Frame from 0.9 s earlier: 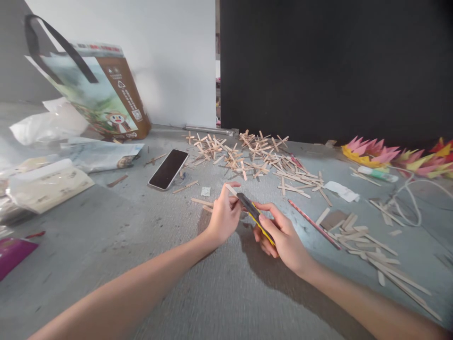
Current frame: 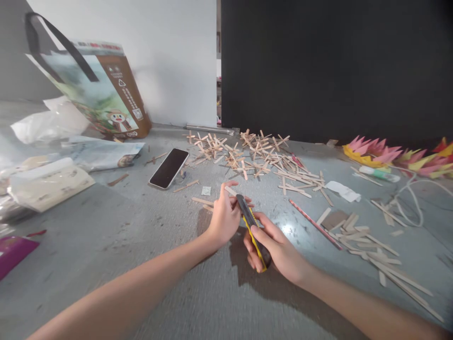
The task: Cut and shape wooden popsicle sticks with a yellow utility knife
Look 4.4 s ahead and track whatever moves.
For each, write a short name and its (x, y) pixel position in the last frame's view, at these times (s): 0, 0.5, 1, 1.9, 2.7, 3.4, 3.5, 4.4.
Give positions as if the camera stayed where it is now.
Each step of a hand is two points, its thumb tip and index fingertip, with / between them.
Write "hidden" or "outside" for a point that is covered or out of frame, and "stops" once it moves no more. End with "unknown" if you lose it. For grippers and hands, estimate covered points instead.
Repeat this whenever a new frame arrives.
yellow and black utility knife: (253, 229) (256, 226) (259, 218) (261, 222) stops
right hand: (252, 226)/(244, 220) (253, 225)/(245, 214) (257, 225)/(249, 209) (261, 228)/(251, 208) stops

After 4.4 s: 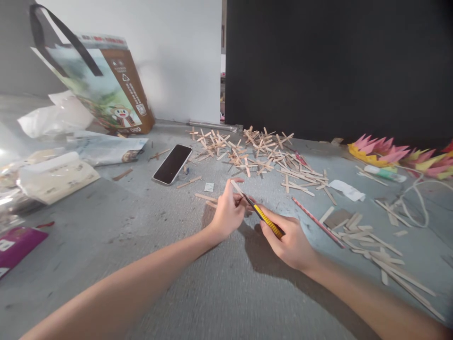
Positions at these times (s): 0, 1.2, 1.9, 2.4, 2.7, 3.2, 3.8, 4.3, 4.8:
left hand: (249, 200)/(244, 184) (248, 200)/(241, 178) (249, 202)/(241, 177) (249, 201)/(242, 176) (250, 202)/(243, 180) (247, 198)/(237, 170) (248, 199)/(241, 172) (246, 199)/(244, 173) (248, 196)/(236, 172)
right hand: (264, 224)/(254, 206) (264, 225)/(255, 208) (263, 223)/(254, 203) (264, 222)/(255, 202) (264, 223)/(255, 205) (267, 221)/(259, 201) (267, 222)/(258, 202) (266, 221)/(257, 201) (272, 213)/(261, 196)

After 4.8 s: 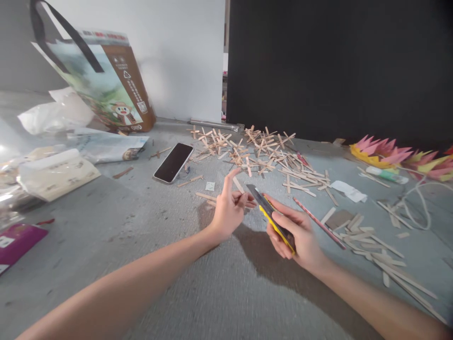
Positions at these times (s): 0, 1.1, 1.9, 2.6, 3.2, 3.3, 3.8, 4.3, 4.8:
yellow and black utility knife: (270, 215) (282, 195) (263, 229) (272, 203) (273, 205) (273, 205) (269, 207) stops
wooden popsicle stick: (240, 188) (248, 197) (261, 195) (243, 178) stops
left hand: (249, 195)/(238, 171) (259, 197)/(252, 187) (267, 205)/(263, 215) (246, 188)/(249, 199) (248, 189)/(252, 198) (248, 189)/(252, 200) stops
right hand: (274, 213)/(262, 196) (270, 200)/(270, 206) (270, 220)/(265, 224) (273, 210)/(267, 197) (273, 211)/(266, 195) (273, 211)/(266, 194) (275, 213)/(264, 195) (272, 214)/(262, 196) (267, 211)/(260, 197)

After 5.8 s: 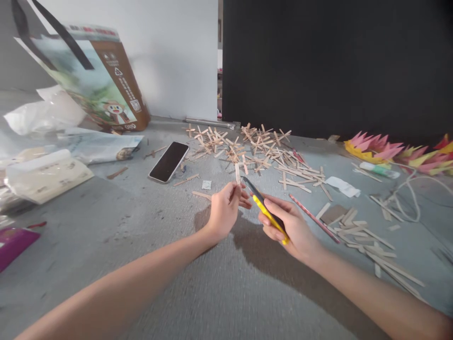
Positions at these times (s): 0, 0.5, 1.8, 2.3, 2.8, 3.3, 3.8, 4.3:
yellow and black utility knife: (266, 210) (280, 195) (277, 193) (276, 193) (275, 196) (272, 196) (270, 196) (276, 193)
wooden popsicle stick: (238, 176) (258, 191) (260, 193) (261, 194) (260, 193) (259, 195) (258, 195) (246, 179)
left hand: (242, 186)/(245, 194) (258, 204)/(255, 213) (258, 209)/(254, 215) (258, 209)/(256, 219) (259, 208)/(259, 214) (258, 207)/(258, 216) (258, 208)/(257, 216) (250, 190)/(246, 191)
right hand: (266, 201)/(256, 202) (262, 199)/(267, 198) (266, 195)/(265, 200) (265, 195)/(267, 202) (265, 196)/(263, 203) (262, 197)/(262, 201) (263, 197)/(262, 202) (272, 196)/(270, 192)

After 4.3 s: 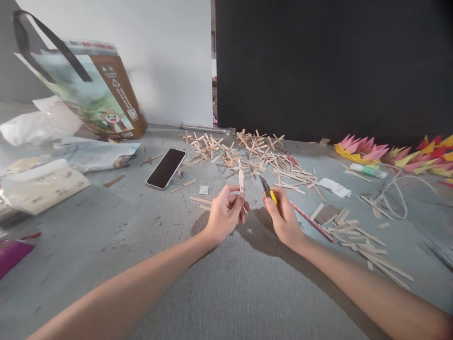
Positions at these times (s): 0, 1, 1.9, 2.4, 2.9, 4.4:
yellow and black utility knife: (270, 195) (261, 205) (261, 208) (268, 199) stops
wooden popsicle stick: (241, 183) (236, 185) (235, 185) (242, 184) (244, 186) (247, 191)
left hand: (245, 194)/(242, 195) (240, 193)/(235, 196) (240, 192)/(237, 197) (245, 193)/(244, 195) (248, 194)/(246, 198) (251, 207)/(247, 204)
right hand: (267, 199)/(265, 195) (259, 209)/(259, 219) (257, 205)/(266, 220) (265, 202)/(260, 206) (268, 200)/(264, 207) (258, 208)/(244, 195)

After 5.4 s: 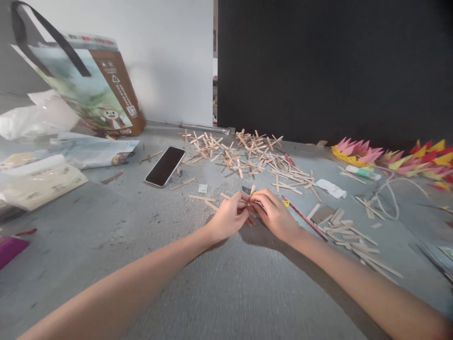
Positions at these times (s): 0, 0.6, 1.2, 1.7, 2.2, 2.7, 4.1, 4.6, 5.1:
wooden popsicle stick: (251, 194) (251, 193) (244, 190) (249, 193) (253, 195) (252, 195) (254, 195) (249, 190) (241, 183)
left hand: (250, 212)/(252, 206) (250, 211)/(250, 207) (251, 199)/(242, 198) (254, 204)/(248, 193) (253, 208)/(253, 195) (254, 208)/(251, 200) (256, 205)/(249, 207) (253, 201)/(245, 201) (247, 192)/(241, 194)
right hand: (255, 205)/(249, 204) (254, 205)/(250, 207) (257, 200)/(255, 201) (251, 202)/(251, 201) (253, 201)/(254, 206) (253, 201)/(254, 205) (257, 198)/(255, 206) (261, 195)/(261, 194) (262, 198)/(262, 194)

